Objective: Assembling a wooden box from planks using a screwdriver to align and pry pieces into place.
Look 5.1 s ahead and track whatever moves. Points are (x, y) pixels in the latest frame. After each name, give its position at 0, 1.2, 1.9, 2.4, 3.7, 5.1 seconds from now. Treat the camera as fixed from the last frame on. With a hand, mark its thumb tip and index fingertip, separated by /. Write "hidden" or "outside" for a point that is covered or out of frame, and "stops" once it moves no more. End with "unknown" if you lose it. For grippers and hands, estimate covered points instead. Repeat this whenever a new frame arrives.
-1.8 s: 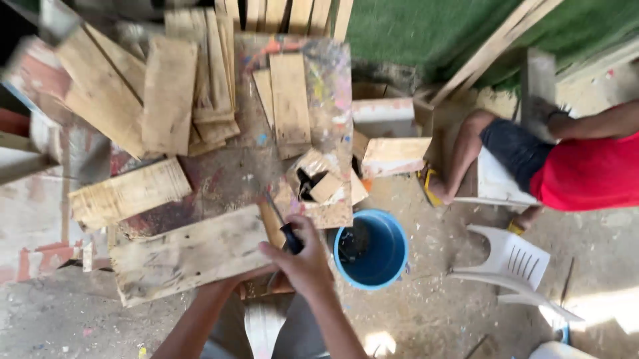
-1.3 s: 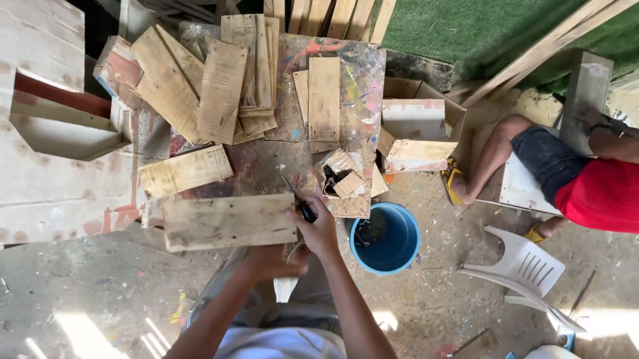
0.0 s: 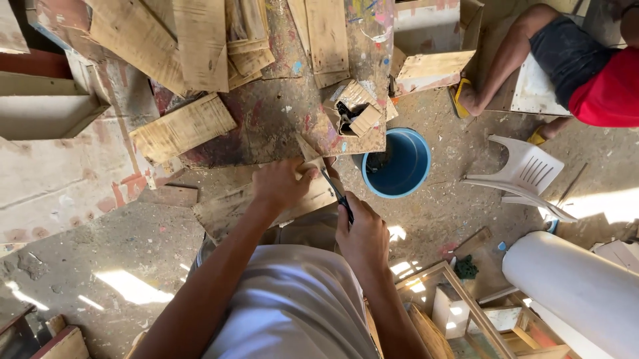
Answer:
L-shaped pair of joined wooden planks: (272, 194) (271, 210) (271, 211) (269, 203) stops
black-handled screwdriver: (340, 197) (345, 203) (346, 201) (342, 189) (343, 179) (349, 192)
left hand: (312, 171)/(301, 171) (310, 177)/(303, 173) (312, 177)/(305, 175) (312, 177)/(302, 183) (310, 174)/(300, 181) (318, 180)/(308, 180)
right hand: (343, 209)/(343, 191) (346, 212)/(350, 194) (350, 212)/(352, 197) (363, 208)/(355, 192) (365, 194)/(367, 189) (360, 209)/(367, 201)

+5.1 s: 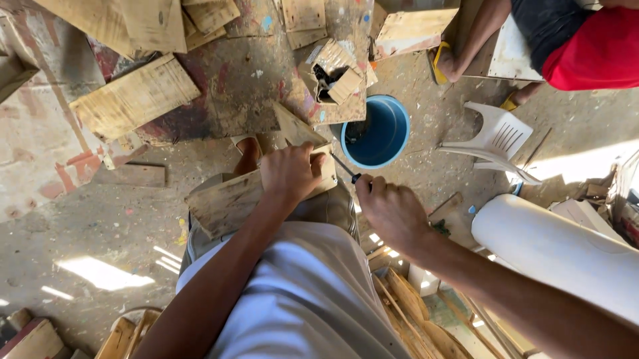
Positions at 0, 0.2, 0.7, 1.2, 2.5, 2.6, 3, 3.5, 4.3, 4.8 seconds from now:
black-handled screwdriver: (354, 177) (359, 173) (358, 174) (357, 180) (353, 181) (349, 181) (351, 184) (357, 189) (348, 186) (353, 195)
right hand: (367, 193)/(374, 185) (367, 171)/(367, 192) (364, 176)/(366, 189) (363, 193)/(371, 185) (362, 200)/(370, 186) (359, 200)/(364, 187) (353, 204)/(368, 200) (368, 207)/(371, 187) (359, 206)/(363, 192) (352, 212)/(365, 213)

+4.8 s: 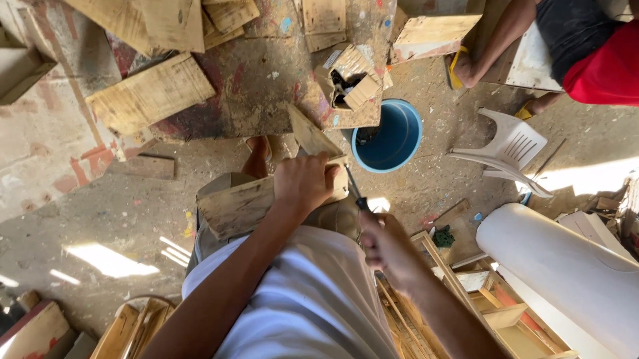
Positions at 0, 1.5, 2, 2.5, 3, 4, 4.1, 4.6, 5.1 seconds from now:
L-shaped pair of joined wooden planks: (272, 195) (267, 195) (270, 198) (268, 191) (266, 191) (267, 188) (266, 188) (276, 178) (273, 179)
black-handled screwdriver: (360, 201) (371, 196) (364, 200) (377, 193) (368, 184) (367, 183) (365, 182) (359, 178) (371, 172)
left hand: (328, 175)/(316, 174) (327, 177)/(315, 176) (329, 179)/(318, 178) (328, 173)/(317, 170) (325, 171)/(314, 171) (327, 167)/(314, 168) (327, 167)/(314, 166) (326, 159)/(307, 164) (326, 158)/(311, 165)
right hand: (359, 218)/(371, 219) (380, 207)/(390, 201) (363, 210)/(376, 212) (378, 208)/(387, 195) (375, 197)/(380, 184) (370, 198)/(376, 184) (371, 198)/(373, 183) (371, 197)/(360, 198) (375, 182)/(378, 175)

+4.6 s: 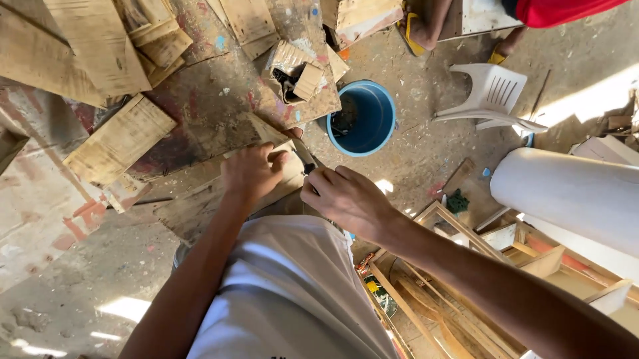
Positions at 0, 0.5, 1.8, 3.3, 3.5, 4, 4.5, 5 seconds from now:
L-shaped pair of joined wooden planks: (238, 187) (236, 189) (235, 200) (234, 206) (237, 204) stops
black-handled screwdriver: (308, 168) (316, 159) (317, 178) (326, 185) (323, 182) (327, 172) (314, 184) (317, 173)
left hand: (280, 157)/(266, 166) (282, 156)/(270, 166) (286, 170)/(274, 178) (286, 172)/(276, 173) (288, 171)/(278, 172) (289, 170)/(279, 171) (291, 166)/(282, 165) (291, 169)/(281, 172)
right hand: (324, 183)/(313, 186) (322, 167)/(323, 160) (336, 192)/(326, 186) (337, 202)/(348, 195) (333, 196)/(342, 190) (341, 184)/(349, 178) (318, 188)/(319, 206) (333, 186)/(336, 181)

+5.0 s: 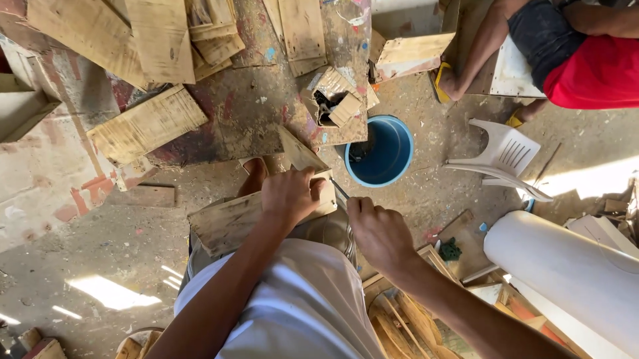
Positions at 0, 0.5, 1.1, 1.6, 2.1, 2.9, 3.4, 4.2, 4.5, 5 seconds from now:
black-handled screwdriver: (345, 197) (359, 203) (360, 207) (356, 207) (356, 199) (350, 202) (355, 200) (357, 207) (353, 216) (353, 205)
right hand: (359, 213)/(362, 208) (365, 217)/(372, 207) (373, 203)/(373, 220) (365, 223)/(373, 214) (373, 211)/(371, 203) (363, 214)/(365, 209) (355, 210)/(365, 205) (360, 204)/(365, 211) (349, 231)/(357, 225) (372, 223)/(372, 213)

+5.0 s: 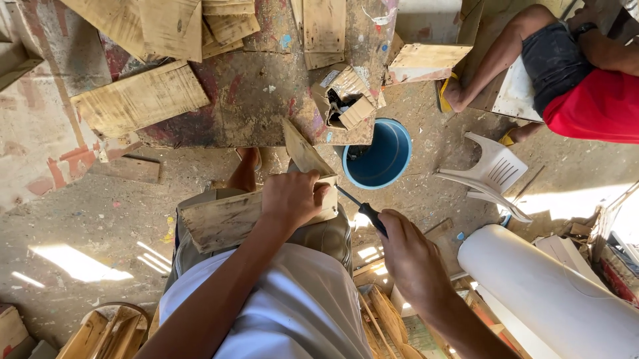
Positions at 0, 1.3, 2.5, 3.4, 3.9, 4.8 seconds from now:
L-shaped pair of joined wooden planks: (260, 209) (256, 210) (350, 179) (408, 347) (426, 354) (258, 196)
black-handled screwdriver: (364, 208) (357, 212) (458, 256) (490, 282) (510, 304) (364, 228)
left hand: (325, 187)/(308, 186) (318, 192)/(308, 187) (310, 263)/(278, 251) outside/(286, 348) outside/(305, 328) (312, 177)/(286, 159)
right hand: (382, 229)/(384, 219) (359, 228)/(367, 230) (462, 274)/(435, 272) (480, 327)/(461, 308) (503, 351)/(478, 326) (361, 243)/(360, 232)

